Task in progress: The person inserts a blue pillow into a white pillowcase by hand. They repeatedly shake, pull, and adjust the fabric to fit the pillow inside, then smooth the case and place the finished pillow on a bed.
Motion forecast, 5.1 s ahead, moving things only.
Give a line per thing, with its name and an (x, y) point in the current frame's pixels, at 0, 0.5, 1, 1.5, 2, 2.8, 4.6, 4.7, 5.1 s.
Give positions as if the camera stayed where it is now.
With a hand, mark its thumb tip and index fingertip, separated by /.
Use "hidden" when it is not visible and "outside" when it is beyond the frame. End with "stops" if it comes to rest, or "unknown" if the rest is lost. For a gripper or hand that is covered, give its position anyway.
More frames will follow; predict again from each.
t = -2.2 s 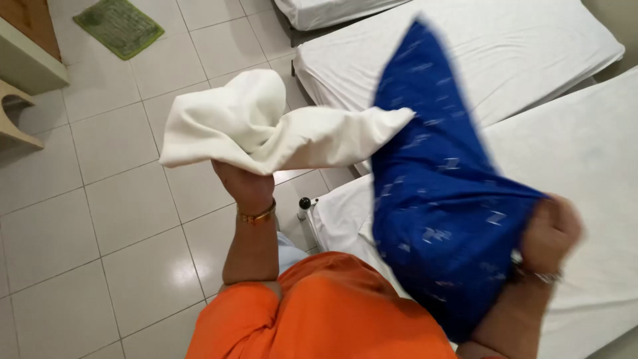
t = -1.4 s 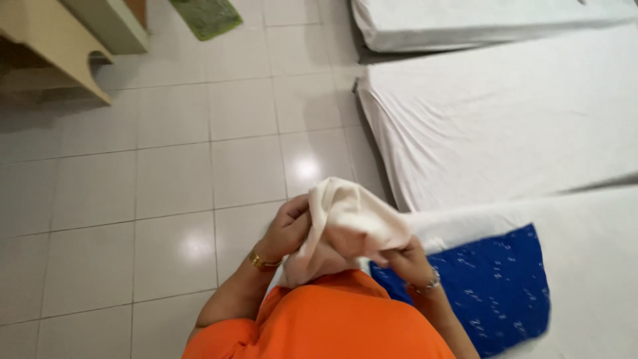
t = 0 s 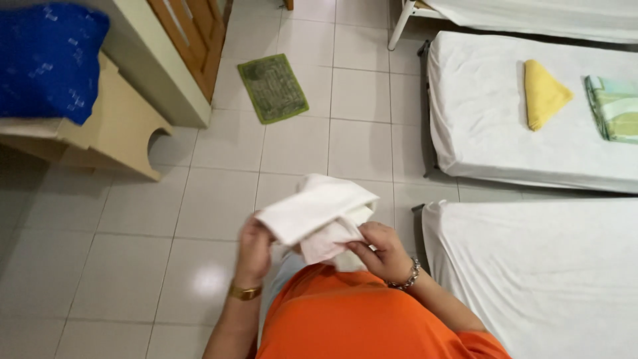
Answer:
white pillowcase: (321, 215) (297, 101) (285, 53) outside outside outside (270, 93) (267, 95) (282, 126)
left hand: (268, 218)/(277, 211) (197, 92)/(207, 81) (314, 66)/(307, 70) outside/(330, 0) outside outside unknown
right hand: (352, 245)/(352, 243) (392, 107)/(394, 101) (314, 81)/(312, 75) outside outside outside (243, 109)/(247, 103) (240, 113)/(243, 107) (264, 138)/(270, 138)

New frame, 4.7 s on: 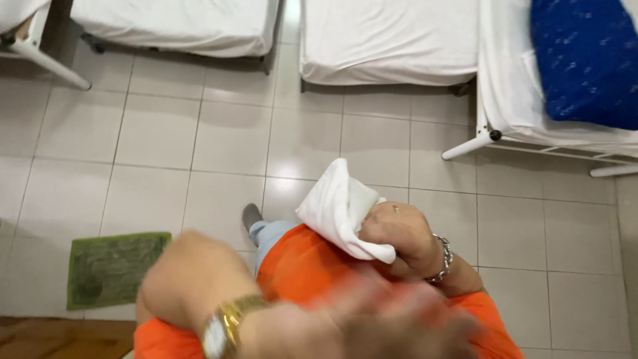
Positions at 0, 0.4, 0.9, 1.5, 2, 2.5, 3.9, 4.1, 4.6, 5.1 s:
white pillowcase: (337, 209) (344, 198) (287, 187) (281, 176) (339, 176) (310, 182) (188, 140) (180, 150) (295, 139) (344, 97)
left hand: (426, 310)/(439, 285) (328, 204)/(330, 191) (228, 190)/(232, 185) (208, 183)/(216, 168) (319, 196)/(312, 168) (278, 184)/(284, 183) (162, 123)/(176, 115) (209, 159)/(221, 141) (261, 165)/(274, 112) (328, 95)/(341, 84)
right hand: (367, 241)/(363, 238) (370, 217)/(372, 209) (365, 193)/(368, 182) (391, 166)/(395, 155) (343, 188)/(332, 182) (319, 189)/(315, 173) (258, 168)/(255, 118) (243, 173)/(242, 149) (331, 115)/(312, 111) (404, 110)/(404, 92)

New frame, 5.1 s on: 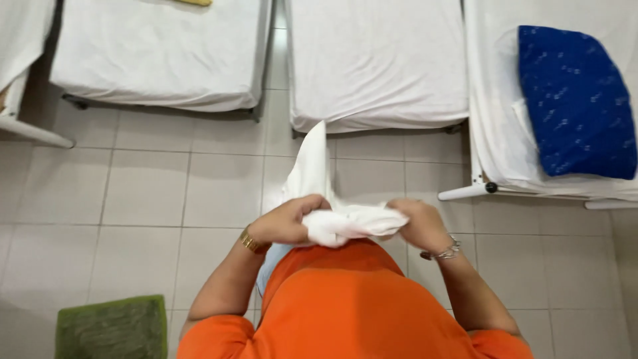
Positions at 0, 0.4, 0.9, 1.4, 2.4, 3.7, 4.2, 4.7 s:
white pillowcase: (329, 214) (375, 186) (397, 86) (438, 13) outside (548, 136) (627, 178) (582, 162)
left hand: (312, 222)/(324, 205) (341, 158)/(343, 142) (360, 61)/(362, 53) outside outside (515, 134)/(513, 127) (594, 197)/(578, 179) (554, 148)/(547, 147)
right hand: (391, 222)/(390, 202) (409, 224)/(399, 200) (434, 121)/(432, 109) (494, 46)/outside outside (574, 125)/(591, 114) outside (635, 155)/outside

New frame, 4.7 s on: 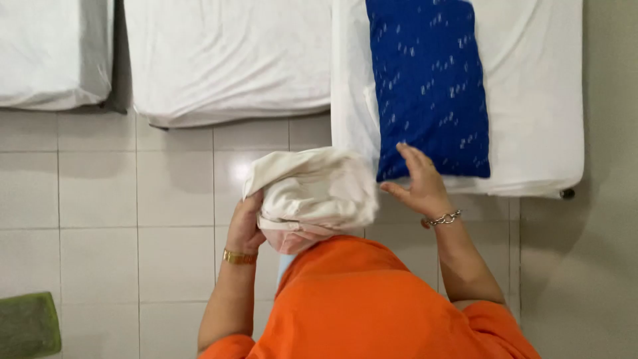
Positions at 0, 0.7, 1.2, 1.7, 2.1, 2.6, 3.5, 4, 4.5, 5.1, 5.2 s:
white pillowcase: (311, 197) (314, 172) (331, 158) (310, 151) (397, 164) (381, 239) (488, 143) (416, 125) (500, 107) (527, 96) (530, 95)
blue patterned pillow: (429, 88) (425, 72) (407, 76) (379, 105) (478, 62) (439, 136) (333, 222) (410, 201) (474, 194) (425, 161) (426, 157)
left hand: (261, 188)/(275, 179) (298, 173)/(304, 169) (289, 126)/(287, 121) (368, 150)/(350, 142) (452, 210)/(445, 203) (369, 213)/(368, 202) (474, 191)/(479, 167) (377, 198)/(350, 182) (427, 168)/(408, 160) (482, 156)/(482, 144) (487, 156)/(490, 143)
right hand: (383, 185)/(400, 144) (414, 109)/(428, 90) (442, 147)/(438, 145) (432, 145)/(425, 141) (484, 7)/outside (484, 61)/(480, 33) (407, 98)/(409, 76) (447, 149)/(437, 140) (561, 99)/(559, 95) (496, 138)/(492, 114) (502, 135)/(500, 111)

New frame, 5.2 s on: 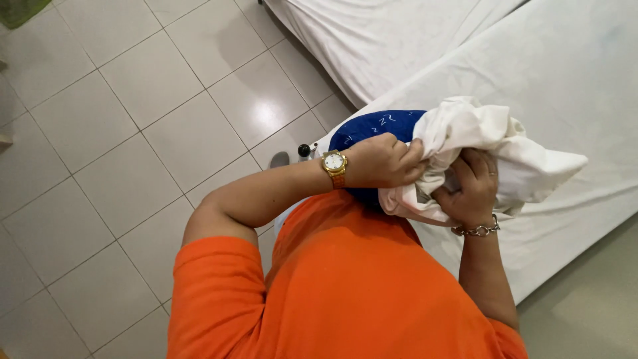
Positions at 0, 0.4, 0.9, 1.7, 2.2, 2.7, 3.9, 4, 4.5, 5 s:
white pillowcase: (477, 155) (468, 160) (462, 143) (448, 132) (431, 100) (399, 88) (443, 146) (434, 155) (421, 140) (438, 120)
blue patterned pillow: (374, 132) (364, 128) (359, 146) (349, 136) (380, 171) (354, 159) (436, 223) (431, 221) (408, 213) (350, 129)
left hand: (408, 167)/(420, 159) (397, 158)/(410, 148) (351, 171)/(353, 139) (348, 144)/(373, 150) (328, 136)/(328, 139) (315, 113)/(320, 102) (365, 176)/(368, 157) (367, 177)/(372, 166) (317, 164)/(319, 164) (348, 158)/(347, 153)
right hand: (433, 177)/(449, 153) (428, 189)/(434, 174) (405, 177)/(410, 155) (396, 173)/(420, 127) (407, 111)/(423, 100) (370, 105)/(385, 70) (437, 196)/(431, 189) (433, 233)/(429, 228) (432, 196)/(431, 169) (415, 146)/(428, 113)

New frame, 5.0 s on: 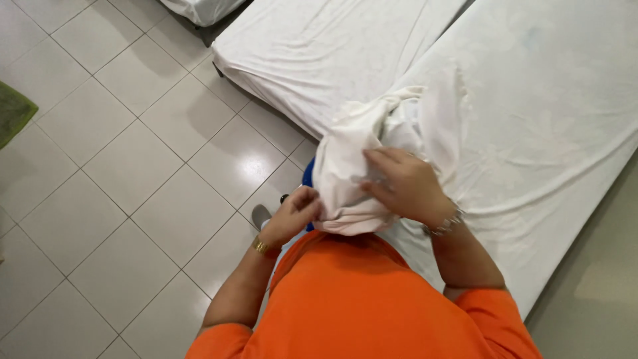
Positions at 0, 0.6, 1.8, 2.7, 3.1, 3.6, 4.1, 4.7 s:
white pillowcase: (384, 155) (396, 160) (396, 171) (296, 121) (234, 51) (236, 75) (313, 119) (299, 166)
blue patterned pillow: (310, 179) (322, 167) hidden (266, 211) (263, 161) (254, 177) (371, 204) (367, 215)
left hand: (318, 203)/(317, 199) (340, 182)/(348, 170) (330, 224)/(316, 183) (219, 142)/(179, 120) (182, 141)/(147, 122) (226, 154)/(227, 132) (291, 186)/(294, 165) (317, 184)/(308, 178)
right hand: (365, 185)/(367, 154) (338, 234)/(323, 223) (464, 177)/(472, 166) (362, 124)/(390, 91) (276, 109)/(299, 83) (329, 120)/(340, 112) (296, 181)/(310, 159) (375, 203)/(389, 188)

